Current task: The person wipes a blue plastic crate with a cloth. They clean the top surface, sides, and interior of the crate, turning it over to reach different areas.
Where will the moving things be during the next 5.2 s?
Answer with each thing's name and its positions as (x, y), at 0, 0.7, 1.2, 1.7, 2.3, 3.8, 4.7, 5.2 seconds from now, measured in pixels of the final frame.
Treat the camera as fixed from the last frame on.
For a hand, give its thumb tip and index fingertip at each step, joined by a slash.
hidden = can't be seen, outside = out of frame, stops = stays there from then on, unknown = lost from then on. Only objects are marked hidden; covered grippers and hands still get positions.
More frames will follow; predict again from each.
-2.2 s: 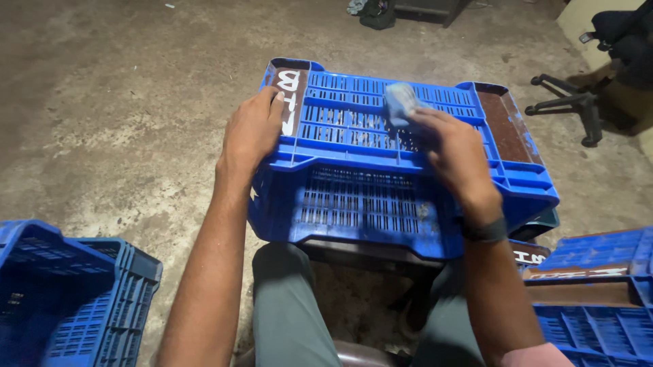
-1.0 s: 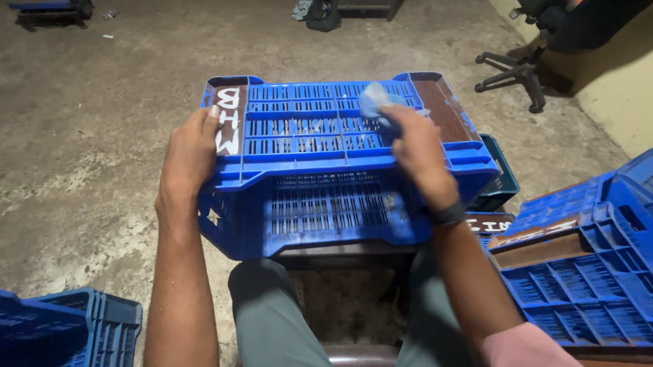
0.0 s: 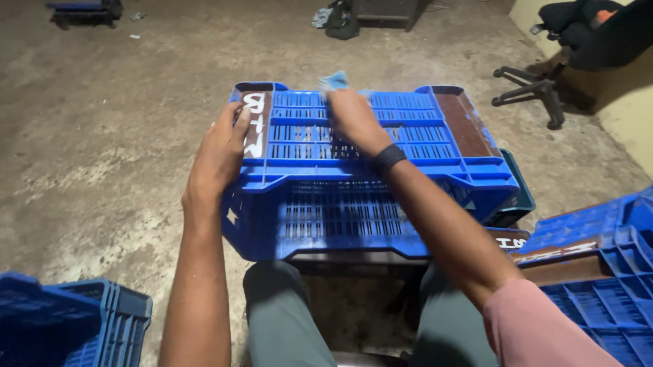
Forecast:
light blue cloth: (335, 84) (244, 100) (247, 136) (242, 77) (393, 105) (466, 151) (425, 83) (455, 126)
left hand: (244, 111)/(239, 104) (222, 106)/(219, 97) (214, 104)/(213, 94) (220, 105)/(216, 100) (217, 107)/(223, 108) (227, 118)/(229, 123) (229, 119)/(227, 131) (229, 119)/(230, 129)
right hand: (335, 112)/(332, 106) (265, 136)/(240, 139) (269, 160)/(229, 145) (290, 108)/(252, 97) (433, 141)/(397, 108) (505, 199)/(476, 169) (438, 90)/(444, 64) (497, 172)/(475, 139)

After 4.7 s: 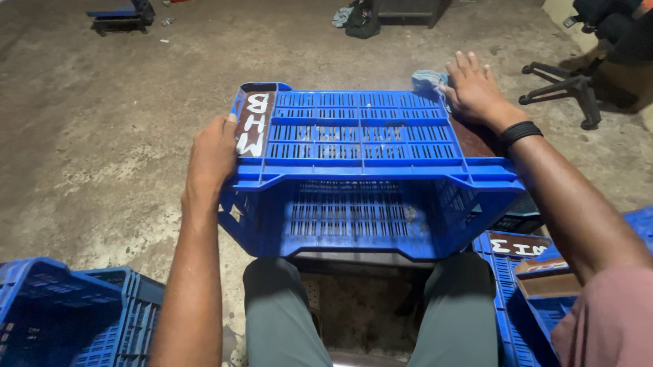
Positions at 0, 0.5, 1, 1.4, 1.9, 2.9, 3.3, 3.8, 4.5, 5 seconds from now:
light blue cloth: (431, 84) (454, 127) (363, 122) (309, 143) (383, 116) (408, 97) (335, 85) (321, 90) (297, 103) (268, 137)
left hand: (231, 118)/(231, 129) (231, 117)/(234, 127) (233, 117)/(234, 126) (233, 119)/(233, 129) (237, 120)/(233, 129) (228, 134)/(235, 125) (247, 129)/(236, 117) (269, 142)/(262, 112) (256, 126)/(237, 95) (249, 124)/(237, 97)
right hand: (444, 90)/(452, 64) (495, 175)/(474, 141) (375, 166)/(359, 133) (372, 172)/(339, 152) (375, 144)/(367, 128) (429, 129)/(407, 109) (342, 94)/(337, 83) (347, 119)/(335, 105) (334, 130)/(310, 114) (308, 167)/(274, 156)

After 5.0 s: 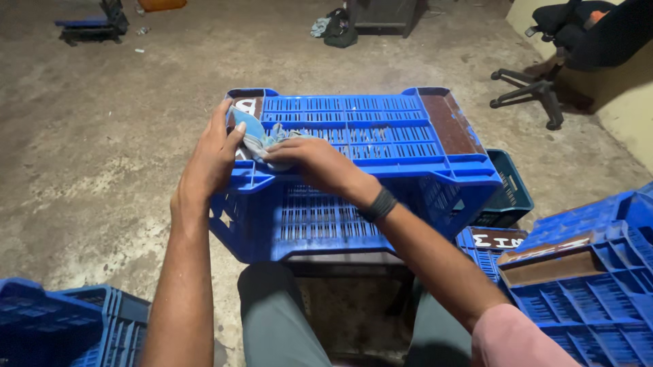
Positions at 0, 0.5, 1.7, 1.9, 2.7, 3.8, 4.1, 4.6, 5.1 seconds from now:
light blue cloth: (260, 138) (388, 129) (282, 164) (296, 149) (275, 131) (299, 99) (394, 140) hidden hidden
left hand: (241, 125)/(227, 98) (233, 122)/(227, 102) (231, 119)/(226, 105) (230, 120)/(228, 107) (227, 122)/(230, 117) (218, 118)/(219, 111) (204, 112)/(217, 109) (155, 160)/(180, 159) (205, 178)/(225, 181)
right hand: (302, 166)/(267, 156) (439, 167)/(408, 140) (315, 202)/(283, 188) (349, 175)/(314, 170) (310, 168)/(291, 158) (332, 131)/(311, 120) (461, 174)/(436, 157) (482, 200)/(471, 196) (483, 182)/(472, 183)

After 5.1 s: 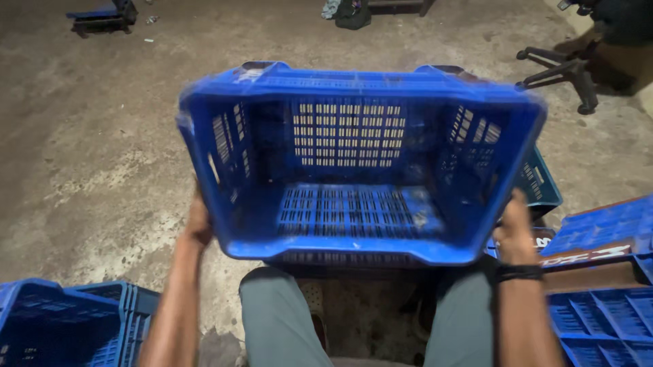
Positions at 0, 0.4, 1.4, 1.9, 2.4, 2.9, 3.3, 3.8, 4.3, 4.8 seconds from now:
blue plastic crate marked MHB: (357, 166) (352, 146) (338, 173) (347, 172) (346, 173) (342, 174) (344, 173) (347, 177) (356, 175) (356, 174)
light blue cloth: hidden hidden (467, 112) (461, 89) (466, 91) (481, 140) (394, 127) (381, 124) (291, 131) (255, 132)
left hand: (198, 179)/(222, 180) (139, 125)/(206, 125) (332, 146)/(325, 124) (345, 147)/(325, 121) (357, 158)/(326, 120) (355, 156)/(322, 119) (349, 142)/(321, 122) (291, 118)/(281, 99) (231, 107)/(222, 101) (215, 108)/(209, 96)
right hand: (498, 180)/(486, 180) (531, 127)/(515, 130) (450, 168)/(448, 140) (453, 135)/(443, 108) (452, 123)/(443, 100) (474, 182)/(465, 152) (396, 173)/(376, 145) (423, 158)/(409, 127) (319, 178)/(298, 144) (289, 181)/(264, 148)

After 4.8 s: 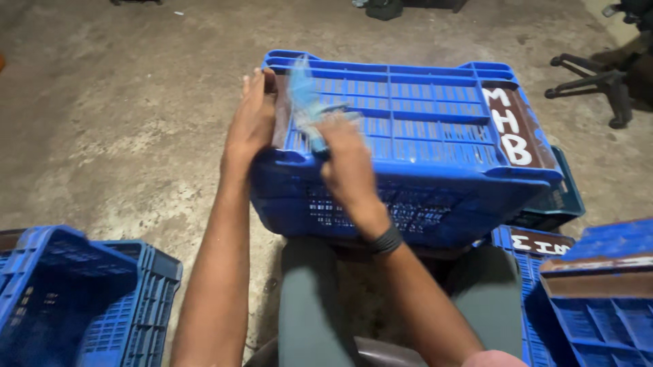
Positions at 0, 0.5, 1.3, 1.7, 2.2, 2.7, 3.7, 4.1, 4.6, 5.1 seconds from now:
light blue cloth: (309, 104) (345, 92) (255, 115) (250, 63) (259, 97) (263, 116) (339, 41) (272, 48) (404, 51) (359, 56)
left hand: (273, 78)/(264, 67) (265, 77)/(263, 69) (212, 75)/(247, 66) (207, 72)/(234, 64) (217, 70)/(236, 69) (215, 71)/(234, 69) (239, 67)/(247, 67) (267, 77)/(249, 76) (279, 88)/(261, 82) (330, 98)/(320, 83)
right hand: (333, 156)/(316, 121) (369, 145)/(350, 117) (296, 155)/(254, 139) (278, 98)/(260, 86) (282, 121)/(259, 111) (292, 120)/(265, 124) (350, 75)/(350, 71) (287, 79)/(269, 67) (435, 84)/(419, 71) (395, 88)/(367, 72)

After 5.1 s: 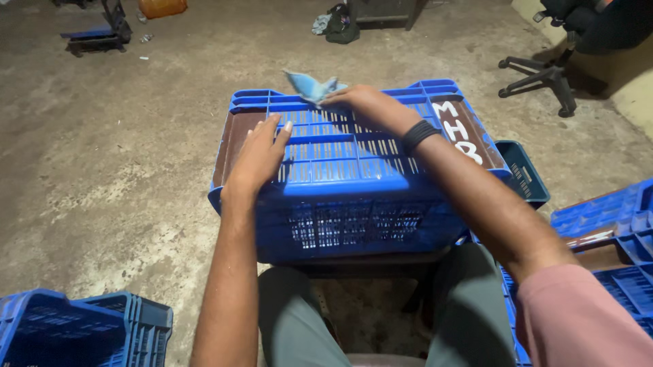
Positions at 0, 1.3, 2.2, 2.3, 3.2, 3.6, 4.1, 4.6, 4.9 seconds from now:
light blue cloth: (312, 88) (429, 73) (400, 138) (405, 133) (402, 127) (299, 154) (323, 117) (301, 129) (395, 98)
left hand: (291, 130)/(280, 116) (286, 133)/(277, 123) (286, 127)/(279, 121) (280, 122)/(280, 119) (282, 115)/(285, 118) (277, 116)/(279, 122) (269, 108)/(273, 118) (261, 106)/(269, 124) (267, 104)/(271, 120)
right hand: (351, 112)/(322, 101) (474, 110)/(440, 91) (446, 189)/(410, 156) (459, 185)/(424, 149) (424, 179)/(402, 141) (319, 210)/(284, 170) (345, 171)/(322, 131) (334, 143)/(320, 138) (437, 118)/(417, 98)

